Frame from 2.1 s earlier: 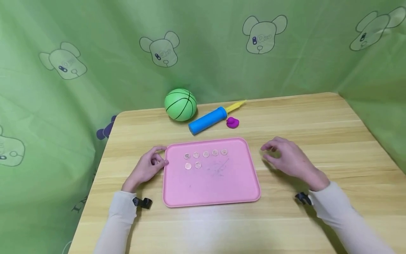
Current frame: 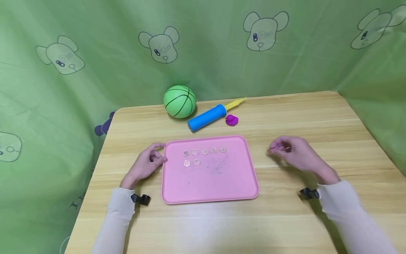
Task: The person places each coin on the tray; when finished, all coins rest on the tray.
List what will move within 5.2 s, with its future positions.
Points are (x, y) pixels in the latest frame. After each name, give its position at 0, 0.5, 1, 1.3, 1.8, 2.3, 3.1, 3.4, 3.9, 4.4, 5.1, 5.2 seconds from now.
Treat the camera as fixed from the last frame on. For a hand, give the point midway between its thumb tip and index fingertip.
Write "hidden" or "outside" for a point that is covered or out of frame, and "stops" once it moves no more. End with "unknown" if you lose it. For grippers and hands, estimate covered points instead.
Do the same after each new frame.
small metal coin: (269, 152) (234, 156) (210, 161) stops
small metal coin: hidden (292, 156) (292, 156) (292, 156) (292, 156) (292, 156) (292, 156) (292, 156) (292, 156) (292, 156) (262, 152) (253, 152)
right hand: (278, 152) (244, 155) (219, 160) (216, 159) (219, 155) (249, 146) (289, 155) (297, 155) (300, 158) (299, 158) (272, 152) (263, 152)

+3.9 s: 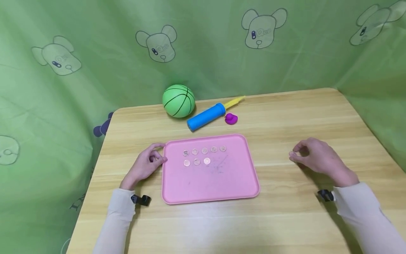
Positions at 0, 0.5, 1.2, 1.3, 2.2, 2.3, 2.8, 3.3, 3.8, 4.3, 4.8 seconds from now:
small metal coin: (292, 154) (292, 154) (262, 150) (253, 150) (217, 160) stops
small metal coin: (301, 165) (301, 165) (301, 165) (301, 165) (301, 165) (301, 165) (301, 165) (301, 165) (301, 165) (301, 165) (288, 160)
right hand: (299, 155) (299, 156) (271, 150) (263, 150) (226, 160) (226, 159) (233, 153) (265, 148) (297, 157) (304, 162) (295, 161)

